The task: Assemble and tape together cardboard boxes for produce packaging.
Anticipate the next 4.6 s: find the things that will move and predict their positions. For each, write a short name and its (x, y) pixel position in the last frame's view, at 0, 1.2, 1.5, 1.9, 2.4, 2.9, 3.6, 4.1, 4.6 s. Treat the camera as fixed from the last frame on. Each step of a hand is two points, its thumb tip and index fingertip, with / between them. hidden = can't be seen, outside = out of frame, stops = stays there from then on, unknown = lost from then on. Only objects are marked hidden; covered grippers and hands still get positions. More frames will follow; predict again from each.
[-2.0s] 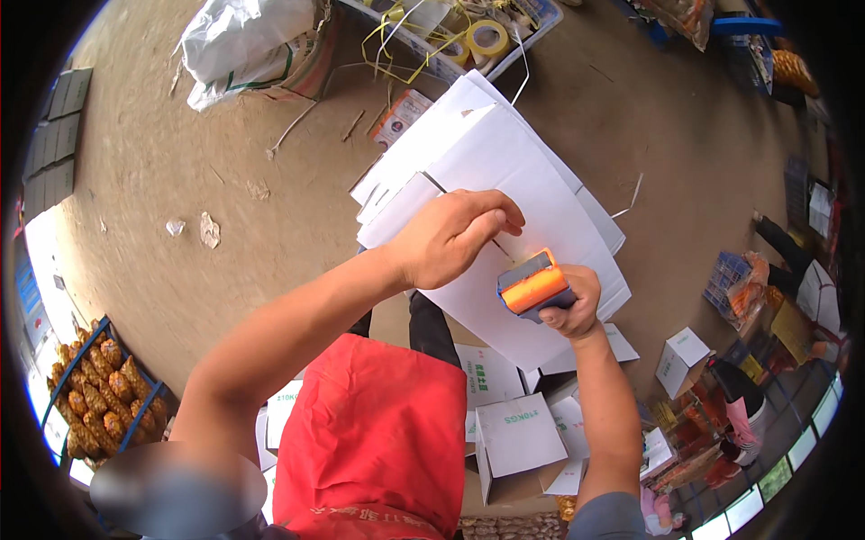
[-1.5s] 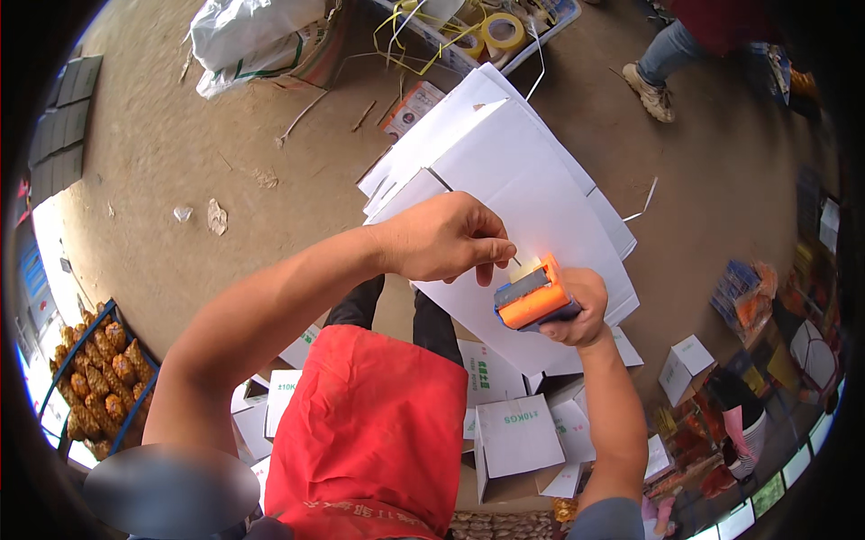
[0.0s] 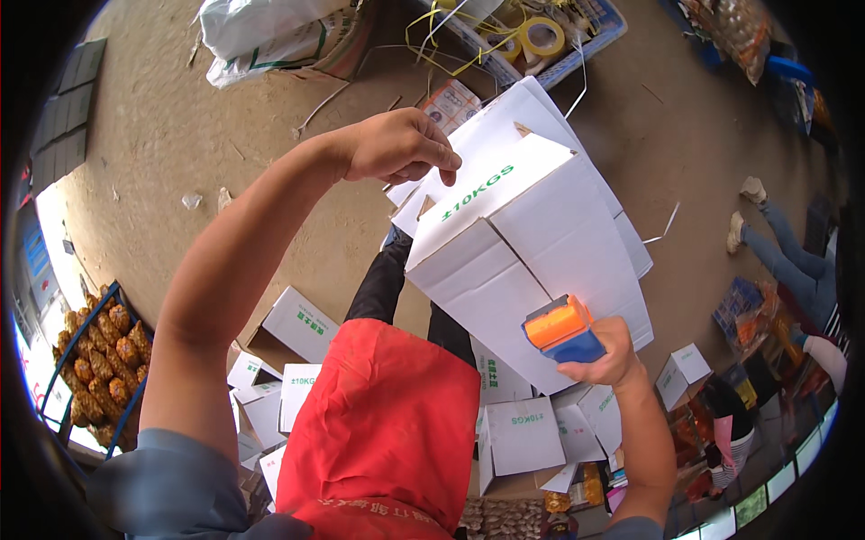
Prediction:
orange and blue tape dispenser: (565, 331) (554, 319) (554, 315) (580, 358) (579, 353) (580, 352) (598, 373) (582, 342) (593, 308)
white cardboard potato box: (527, 263) (549, 278) (545, 272) (554, 282) (555, 288) (550, 282) (542, 289) (545, 283) (504, 246)
left hand: (458, 166)/(442, 186) (472, 233)/(479, 182) (482, 270)/(518, 220) (477, 264)/(508, 211) (473, 257)/(506, 208) (527, 333)/(560, 294) (509, 320)/(547, 284) (512, 317)/(554, 284) (468, 117)/(464, 129)
right hand: (555, 368)/(565, 303) (551, 362)/(561, 334) (555, 364)/(571, 356) (585, 386)/(596, 385) (580, 370)/(590, 380) (581, 373)/(591, 377) (606, 386)/(600, 382) (581, 349)/(580, 358) (582, 309)/(564, 319)

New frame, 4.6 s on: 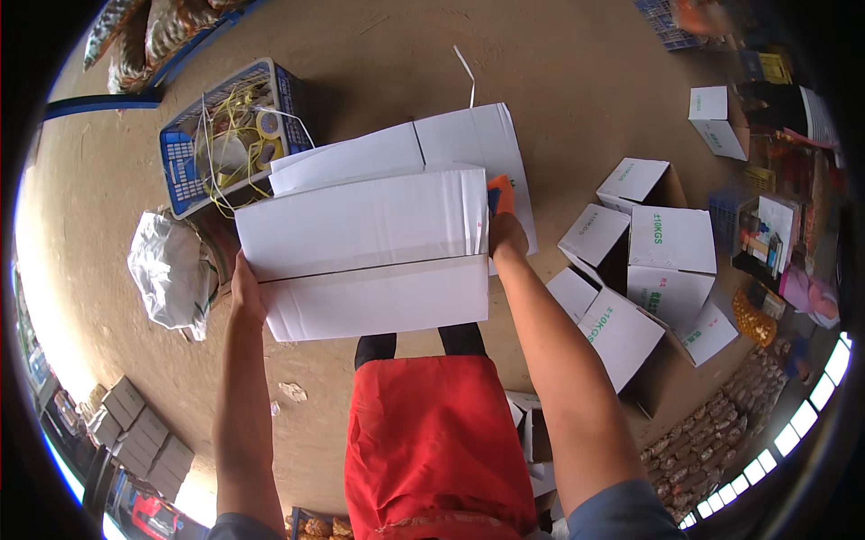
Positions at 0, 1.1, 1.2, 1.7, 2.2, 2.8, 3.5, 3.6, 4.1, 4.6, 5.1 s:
orange and blue tape dispenser: (500, 197) (716, 431) (683, 452) (606, 512) (479, 443) (540, 325) (539, 402) (532, 422) (508, 501) (440, 479) (465, 491)
white cardboard potato box: (365, 256) (357, 309) (371, 362) (440, 444) (378, 310) (403, 273) (405, 323) (414, 341) (463, 361) (508, 385) (655, 434)
left hand: (238, 249)/(260, 245) (82, 433)/(84, 395) (120, 475)/(115, 429) outside/(279, 438) (351, 416)/(337, 371) (331, 274)/(314, 252) (268, 324)/(267, 312) (284, 350)/(278, 337) (392, 422)/(386, 393) (479, 477)/(464, 466) (630, 525)/(624, 512)
right hand: (487, 212)/(493, 233) (676, 462)/(675, 416) (651, 475)/(648, 438) (582, 515)/(578, 501) (458, 458)/(453, 450) (504, 332)/(525, 342) (506, 414)/(514, 412) (502, 434)/(510, 431) (505, 504)/(490, 496) (440, 487)/(421, 480) (461, 497)/(444, 489)

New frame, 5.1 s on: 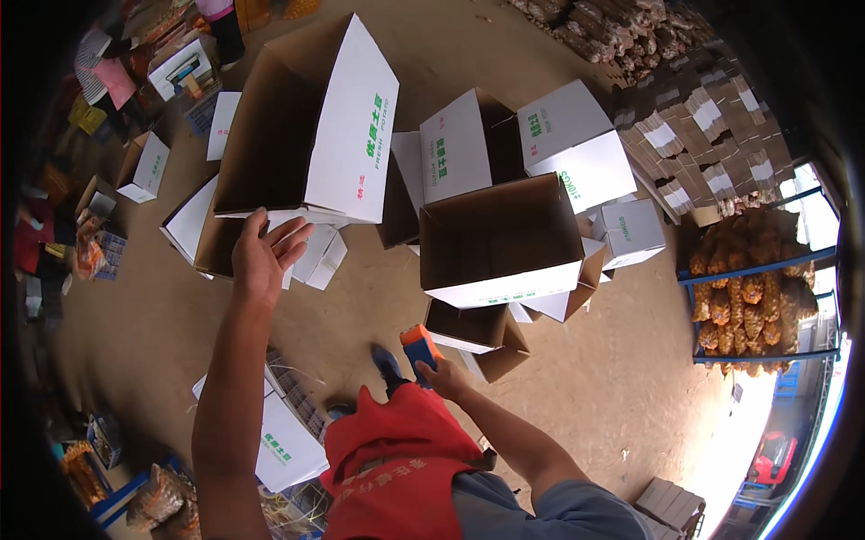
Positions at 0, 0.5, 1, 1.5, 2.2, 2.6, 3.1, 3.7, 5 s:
orange and blue tape dispenser: (420, 352) (374, 326) (301, 356) (292, 371) (278, 401) (268, 409) (274, 421) (291, 414) (235, 472)
white cardboard potato box: (311, 128) (341, 165) stops
white cardboard potato box: (500, 240) (500, 240) (500, 240) (500, 240) (503, 239) (501, 276) (518, 284) (511, 227) (399, 150)
left hand: (261, 220)/(278, 218) (221, 397)/(229, 392) (248, 417)/(253, 410) (273, 398)/(290, 386) (269, 415)/(277, 410) (262, 422)/(271, 418) (271, 434)/(279, 431) (292, 427)/(292, 421) (270, 463)/(270, 456)
right hand: (417, 364)/(427, 372) (371, 332)/(377, 346) (302, 356)/(309, 379) (303, 397)/(310, 402) (514, 271)/(514, 266) (549, 260)/(553, 251) (549, 259)/(554, 250) (531, 236)/(540, 223) (254, 452)/(272, 447)

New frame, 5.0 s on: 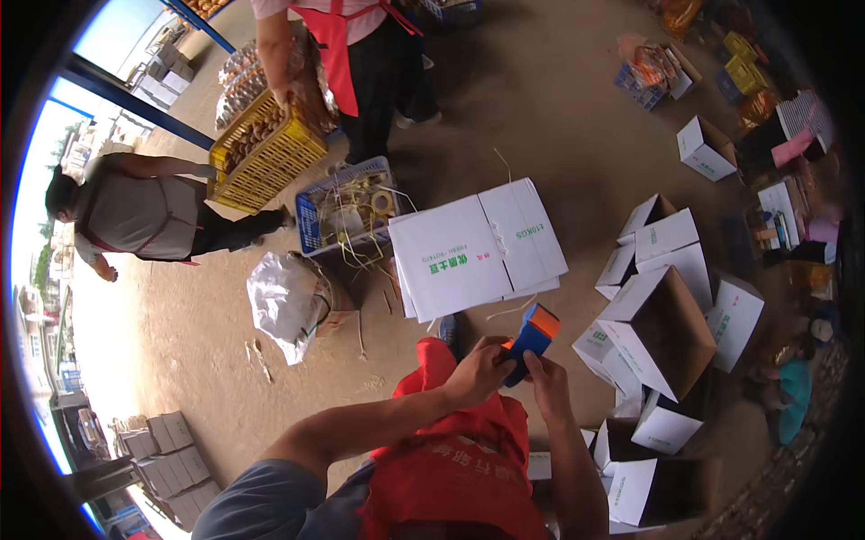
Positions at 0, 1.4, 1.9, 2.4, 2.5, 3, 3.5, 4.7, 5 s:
orange and blue tape dispenser: (530, 342) (542, 254) (520, 218) (490, 214) stops
white cardboard potato box: (476, 247) (475, 269) (451, 285) (439, 275) (438, 273) (435, 271) (426, 276) (442, 285) (442, 287)
left hand: (512, 366)/(510, 354) (484, 320)/(491, 302) (435, 357)/(451, 346) (440, 336)/(452, 326) (436, 324)/(450, 314) (420, 304)/(430, 284) (423, 301)/(439, 279) (430, 333)/(438, 323) (429, 337)/(439, 323)
right hand: (530, 352)/(521, 363) (549, 260)/(550, 270) (528, 231)/(533, 230) (499, 245)/(500, 240) (501, 272)/(497, 268) (508, 299)/(505, 277) (505, 277)/(509, 265) (502, 279)/(486, 257) (479, 294)/(464, 281)

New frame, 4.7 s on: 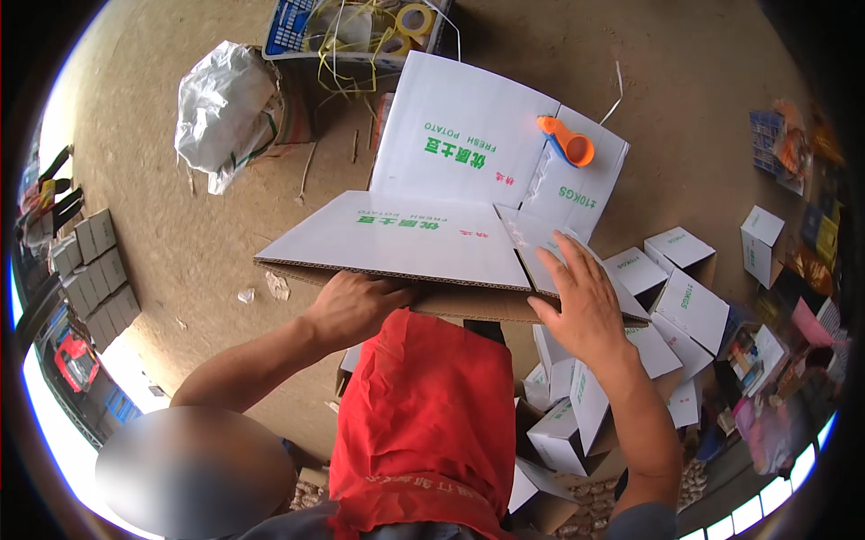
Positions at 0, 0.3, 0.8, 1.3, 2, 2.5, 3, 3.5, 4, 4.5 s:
white cardboard potato box: (446, 254) (444, 253) (436, 268) (532, 113) (520, 167) (521, 214) (441, 280) (450, 284) (490, 258) (492, 210)
left hand: (389, 306)/(408, 293) (385, 311)/(409, 292) (176, 231)/(190, 210) (296, 135)/(288, 111) (282, 125)/(287, 85) (413, 314)/(439, 292) (412, 351)/(433, 339) (414, 358)/(437, 351) (465, 364)/(492, 351) (516, 352)/(539, 337)
right hand: (541, 297)/(543, 251) (493, 288)/(483, 253) (561, 334)/(546, 308) (596, 288)/(594, 251) (577, 294)/(554, 262) (519, 305)/(510, 302) (636, 347)/(644, 315) (520, 349)/(517, 316) (563, 191)/(554, 172) (515, 107)/(513, 97)

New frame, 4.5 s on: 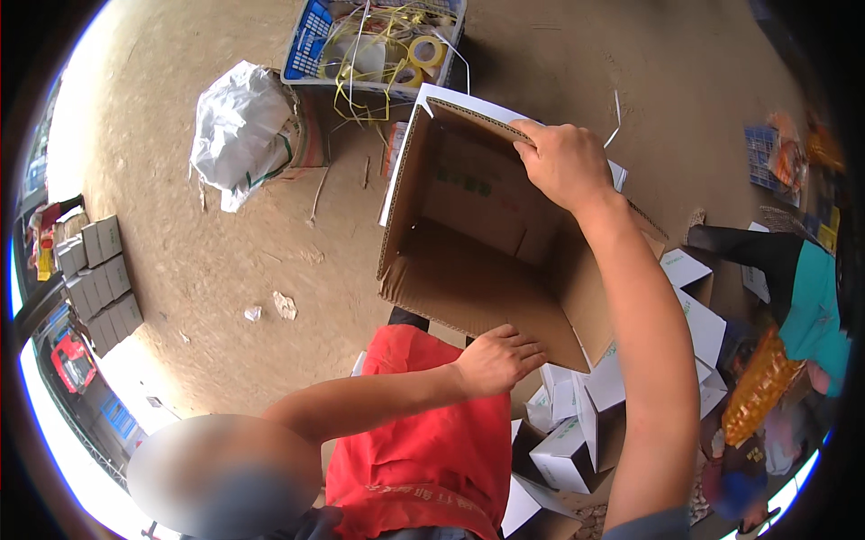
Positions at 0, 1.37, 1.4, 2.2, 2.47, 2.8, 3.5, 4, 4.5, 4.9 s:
white cardboard potato box: (500, 236) (515, 244) (515, 247) (514, 239) (517, 242) (512, 241) (512, 239) (512, 235) (516, 236) (505, 228)
left hand: (522, 367)/(543, 353) (439, 244)/(466, 202) (439, 243)/(465, 203) (445, 240)/(473, 211) (487, 251)/(528, 240) (514, 269)/(553, 271) (514, 270)/(541, 266) (456, 293)/(464, 270) (480, 199)/(498, 166) (501, 227)/(506, 182)
right hand: (522, 143)/(520, 134) (591, 164)/(592, 153) (625, 195)/(625, 179) (560, 303)/(584, 263) (561, 308)/(567, 266) (567, 300)/(559, 273) (539, 281)/(561, 238) (558, 266)/(558, 245) (614, 261)/(621, 258) (605, 251)/(609, 250)

